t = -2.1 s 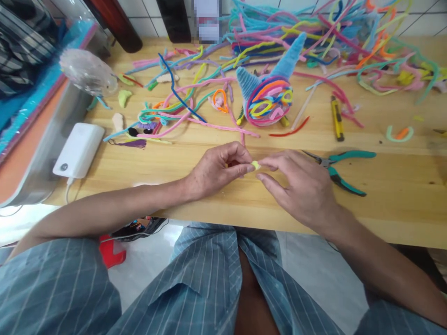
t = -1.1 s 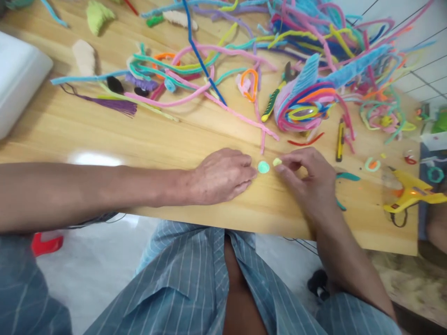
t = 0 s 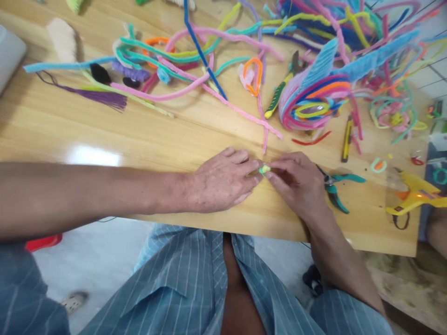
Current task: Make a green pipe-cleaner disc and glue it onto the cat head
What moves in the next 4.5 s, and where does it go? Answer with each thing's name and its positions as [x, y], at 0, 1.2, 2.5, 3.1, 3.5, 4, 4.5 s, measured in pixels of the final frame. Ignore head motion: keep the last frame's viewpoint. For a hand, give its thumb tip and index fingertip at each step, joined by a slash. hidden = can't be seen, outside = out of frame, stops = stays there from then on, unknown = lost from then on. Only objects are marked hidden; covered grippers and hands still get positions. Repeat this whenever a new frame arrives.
small yellow pipe-cleaner coil: [266, 168] [264, 169] [266, 170] [268, 171] [316, 159] [336, 110] [337, 109]
green pipe-cleaner disc: [263, 170] [262, 171] [263, 171] [265, 171] [311, 161] [332, 111] [334, 110]
left hand: [250, 187]/[258, 176] [250, 188]/[256, 177] [249, 186]/[251, 178] [254, 182]/[251, 179] [268, 172]/[265, 174] [274, 175]/[268, 179] [269, 178]/[264, 183]
right hand: [267, 172]/[265, 167] [269, 170]/[266, 169] [265, 173]/[266, 169] [269, 173]/[267, 169] [310, 161]/[314, 159] [328, 117]/[336, 110] [327, 115]/[337, 105]

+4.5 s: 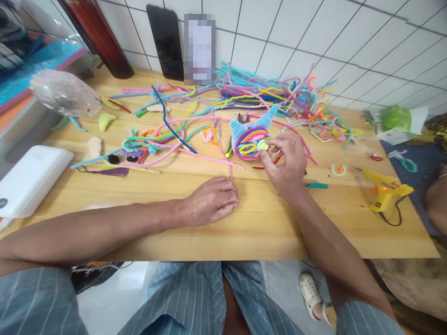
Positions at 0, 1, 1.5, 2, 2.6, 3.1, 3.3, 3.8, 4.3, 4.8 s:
small yellow pipe-cleaner coil: [263, 145] [250, 187] stops
green pipe-cleaner disc: [262, 146] [248, 188] stops
left hand: [236, 202]/[236, 207] [234, 193]/[236, 197] [228, 164]/[226, 155] [242, 164]/[240, 166] [240, 199]/[243, 188] [240, 198]/[243, 189] [238, 198]/[242, 192] [240, 212]/[246, 196] stops
right hand: [261, 149]/[263, 143] [252, 188]/[251, 186] [347, 195]/[349, 207] [258, 191]/[255, 189] [254, 192]/[250, 185] [251, 192]/[248, 186] [253, 192]/[251, 187] [258, 188]/[253, 189] [256, 192]/[250, 188] [254, 191]/[249, 188]

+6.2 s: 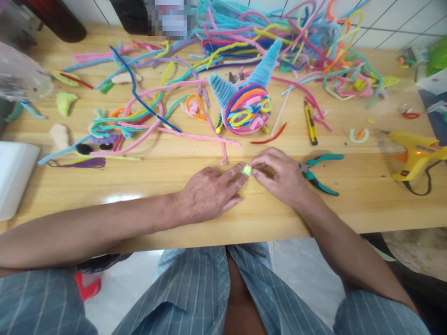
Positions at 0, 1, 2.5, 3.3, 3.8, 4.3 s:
yellow hot glue gun: [417, 153] [417, 153] [423, 151] [370, 113] [309, 138] [312, 144]
left hand: [239, 196]/[243, 176] [240, 195]/[245, 178] [237, 177]/[247, 164] [254, 127]/[228, 89] unknown
right hand: [254, 168]/[249, 167] [252, 168]/[246, 169] [402, 159]/[442, 173] [336, 132]/[336, 117] [295, 145]/[294, 138] [292, 149]/[293, 142]

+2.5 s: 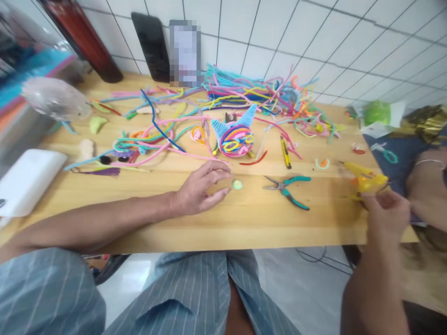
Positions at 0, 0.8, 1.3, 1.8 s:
yellow hot glue gun: [367, 179] [318, 150] [280, 161] [280, 164]
left hand: [227, 188]/[234, 178] [240, 153]/[224, 127] unknown
right hand: [355, 184]/[381, 196] [295, 160]/[295, 151] [271, 168]/[270, 163] [270, 171]/[269, 166]

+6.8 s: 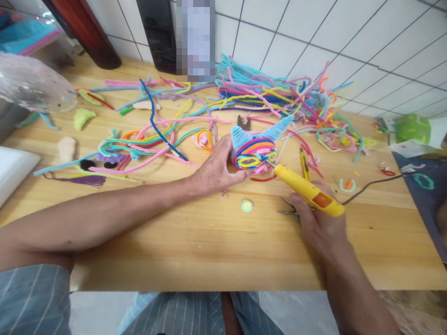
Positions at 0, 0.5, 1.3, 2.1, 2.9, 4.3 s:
yellow hot glue gun: [309, 191] [310, 189] [334, 166] [327, 167] [329, 167] outside
right hand: [291, 194]/[292, 192] [294, 194]/[294, 191] [314, 180]/[321, 184] [309, 176]/[318, 187] [307, 176]/[320, 186] [423, 234]/[432, 211]

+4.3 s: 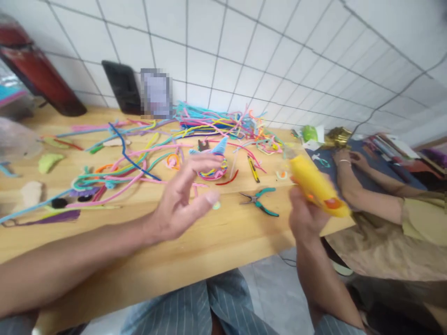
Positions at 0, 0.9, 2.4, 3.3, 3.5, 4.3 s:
yellow hot glue gun: [316, 186] [249, 185] [266, 122] [281, 146] [283, 145] [283, 152]
translucent glue stick: [233, 164] hidden hidden outside outside [396, 216]
left hand: [219, 196]/[223, 166] [296, 210]/[271, 171] [297, 124]/[273, 128] [315, 173]/[291, 160] [304, 170]/[290, 156] [310, 175]/[290, 164]
right hand: [289, 183]/[292, 172] [284, 230]/[284, 216] [283, 147]/[282, 150] [417, 249]/[386, 214] [405, 233]/[370, 204] [333, 188]/[334, 183]

